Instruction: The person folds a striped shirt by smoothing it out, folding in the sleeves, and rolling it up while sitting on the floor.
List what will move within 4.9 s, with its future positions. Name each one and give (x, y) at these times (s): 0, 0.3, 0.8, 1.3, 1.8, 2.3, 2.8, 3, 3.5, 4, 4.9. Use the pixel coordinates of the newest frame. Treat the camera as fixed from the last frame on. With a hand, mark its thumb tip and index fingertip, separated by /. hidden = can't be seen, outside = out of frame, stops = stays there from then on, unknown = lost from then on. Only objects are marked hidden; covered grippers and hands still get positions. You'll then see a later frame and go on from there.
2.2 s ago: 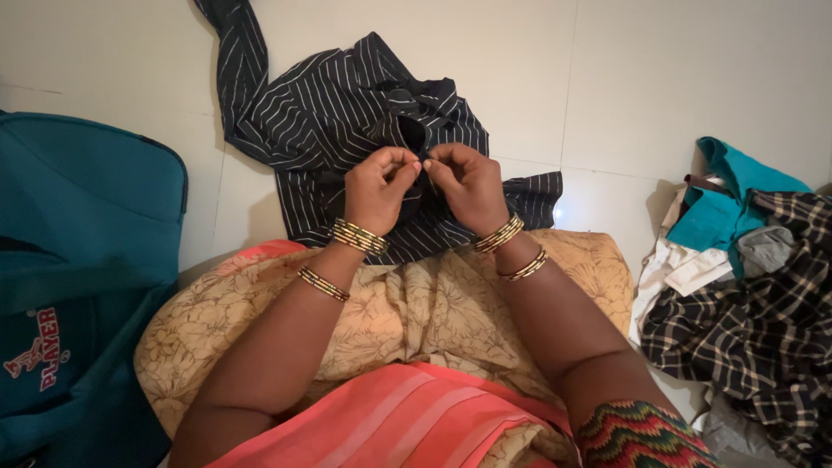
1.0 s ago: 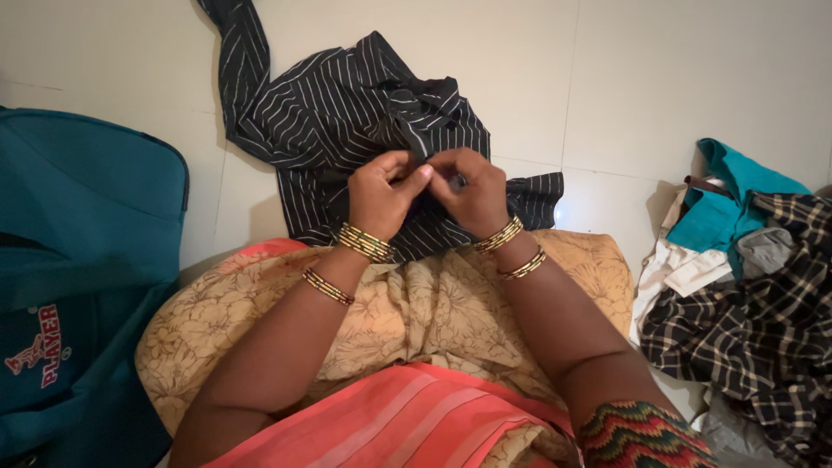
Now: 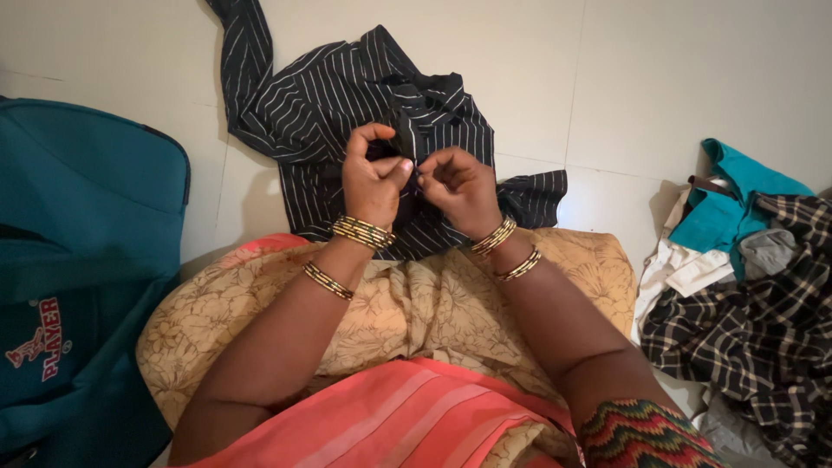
black shirt with white pinstripes: (364, 117) (364, 115) (359, 123) (379, 117) (387, 120) (384, 124) (386, 120) (381, 117) (388, 150) (389, 147) (397, 160)
left hand: (410, 162)/(391, 134) (410, 161)/(382, 140) (422, 157)/(410, 138) (408, 163)/(400, 150) (399, 153)/(392, 141) (435, 168)/(426, 155) (327, 83)/(331, 91) (296, 92)/(303, 107) (380, 107)/(381, 121) (373, 99)/(357, 120) (395, 117)/(382, 144)
right hand: (423, 179)/(425, 170) (421, 180)/(425, 167) (440, 157)/(445, 143) (499, 110)/(503, 109) (463, 164)/(471, 151) (456, 149)/(452, 142) (446, 183)/(456, 151) (524, 96)/(522, 77) (440, 131)/(450, 113) (470, 141)/(486, 135) (428, 165)/(441, 146)

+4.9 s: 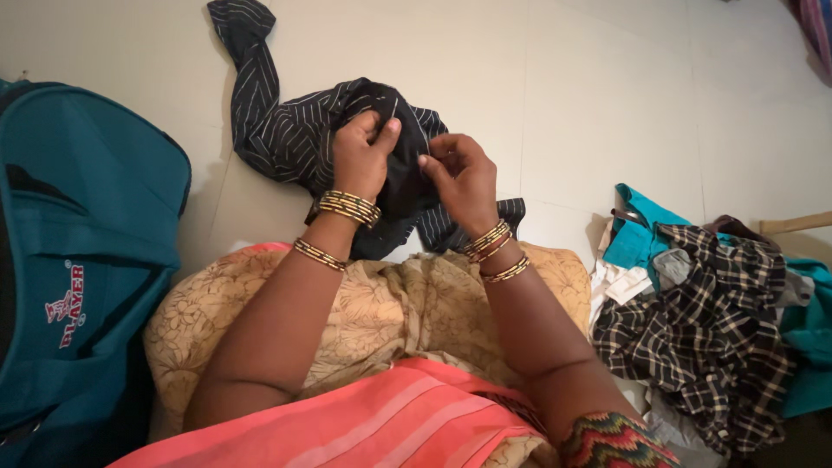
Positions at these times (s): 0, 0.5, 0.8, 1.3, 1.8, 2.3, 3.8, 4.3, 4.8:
black shirt with white pinstripes: (397, 156) (399, 158) (407, 152) (363, 139) (359, 138) (361, 137) (373, 125) stops
left hand: (397, 120)/(383, 143) (401, 121)/(385, 132) (407, 129)/(398, 115) (414, 164)/(410, 156) (420, 160)/(418, 158) (431, 165)/(427, 168) (427, 170)/(421, 166) stops
right hand: (424, 160)/(434, 146) (428, 160)/(428, 148) (456, 116)/(456, 116) (437, 144)/(440, 149) (439, 153)/(438, 153) (446, 158)/(446, 158) (441, 167)/(447, 160) (438, 170)/(443, 166) (439, 170)/(436, 168)

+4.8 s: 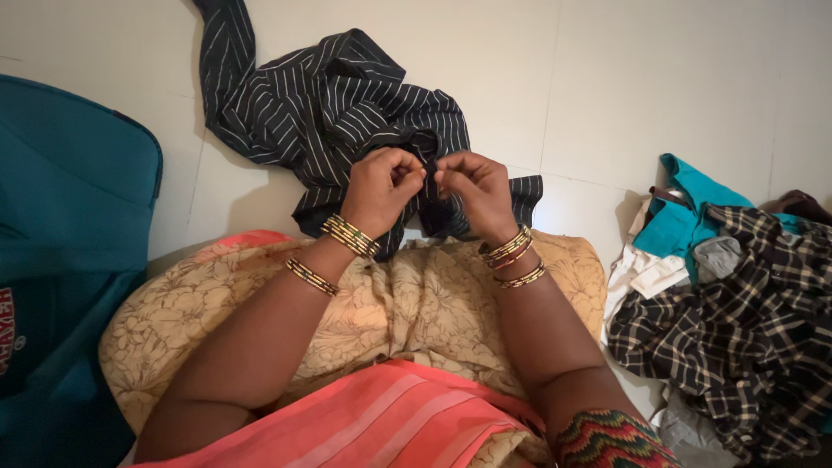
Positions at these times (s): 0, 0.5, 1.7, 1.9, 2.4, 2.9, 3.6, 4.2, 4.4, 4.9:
left hand: (422, 173)/(417, 170) (418, 170)/(418, 172) (398, 136)/(399, 145) (397, 134)/(401, 138) (413, 158)/(405, 138) (411, 158)/(403, 149) (411, 161)/(406, 149) (421, 176)/(407, 143) (425, 184)/(405, 142) (420, 176)/(394, 132)
right hand: (440, 172)/(437, 169) (431, 174)/(431, 171) (431, 173)/(442, 156) (418, 181)/(433, 156) (440, 164)/(445, 150) (442, 163)/(435, 157) (434, 174)/(438, 161) (439, 175)/(456, 142) (438, 174)/(461, 139) (440, 174)/(470, 138)

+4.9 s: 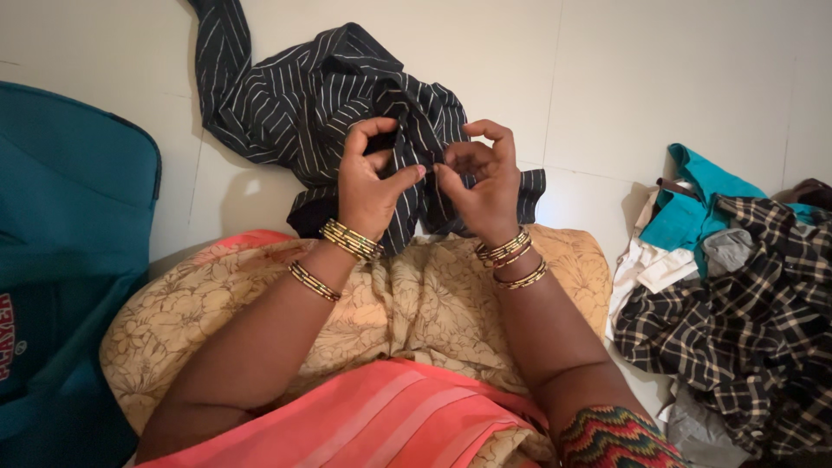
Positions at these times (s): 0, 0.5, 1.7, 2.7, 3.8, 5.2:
black shirt with white pinstripes: (360, 109) (360, 111) (357, 109) (360, 120) (350, 161) (384, 191)
left hand: (420, 170)/(393, 125) (421, 167)/(395, 130) (435, 160)/(383, 133) (412, 160)/(410, 179) (399, 255)/(404, 207) (384, 140)/(388, 131)
right hand: (441, 167)/(470, 130) (440, 168)/(462, 131) (439, 159)/(474, 124) (427, 171)/(462, 136) (381, 134)/(382, 129) (420, 165)/(440, 119)

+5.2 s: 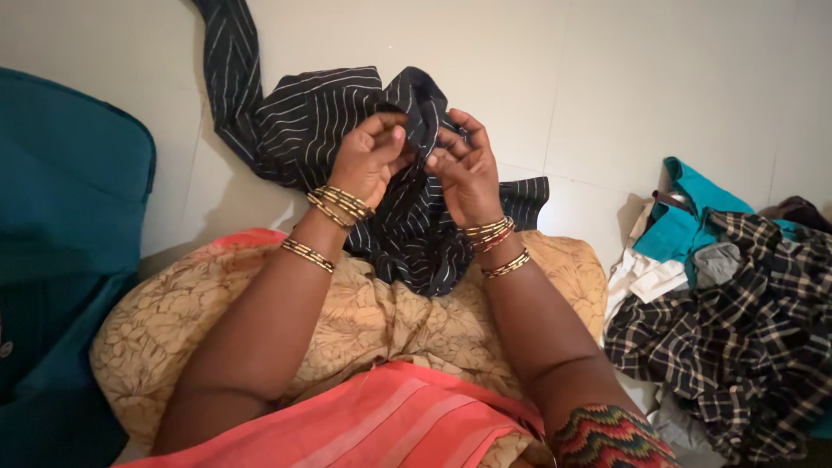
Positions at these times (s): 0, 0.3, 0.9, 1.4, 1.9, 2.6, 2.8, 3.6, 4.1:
black shirt with white pinstripes: (397, 182) (401, 183) (405, 184) (405, 186) (408, 189) (408, 196) (410, 199) (405, 189) (402, 187)
left hand: (400, 131)/(403, 123) (412, 144)/(408, 133) (408, 135)/(402, 131) (417, 145)/(416, 135) (421, 153)/(419, 147) (425, 161)/(419, 157) (428, 167)/(424, 161) (419, 150)/(422, 133) (417, 146)/(413, 135)
right hand: (433, 158)/(454, 114) (432, 160)/(445, 133) (435, 154)/(452, 128) (444, 153)/(454, 124) (471, 140)/(464, 119) (460, 146)/(471, 121) (458, 149)/(476, 124) (433, 156)/(477, 133) (434, 158)/(475, 126)

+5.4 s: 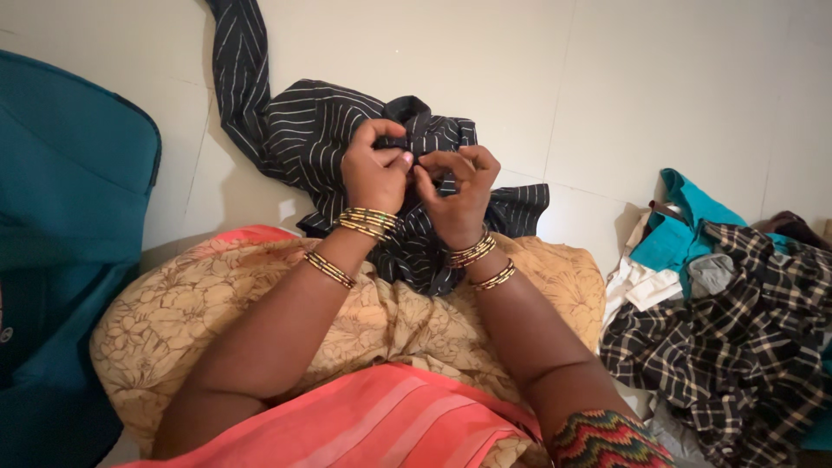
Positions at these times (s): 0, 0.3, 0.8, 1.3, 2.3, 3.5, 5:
black shirt with white pinstripes: (408, 195) (411, 195) (411, 195) (375, 161) (398, 169) (516, 90) (462, 81)
left hand: (409, 152)/(401, 135) (414, 158)/(391, 135) (411, 155)/(390, 145) (435, 183)/(424, 170) (313, 84)/(302, 62) outside (360, 124)/(336, 69)
right hand: (417, 172)/(448, 150) (421, 169)/(459, 154) (438, 167)/(457, 146) (489, 137)/(483, 141) (474, 162)/(492, 102) outside (582, 115)/(583, 106)

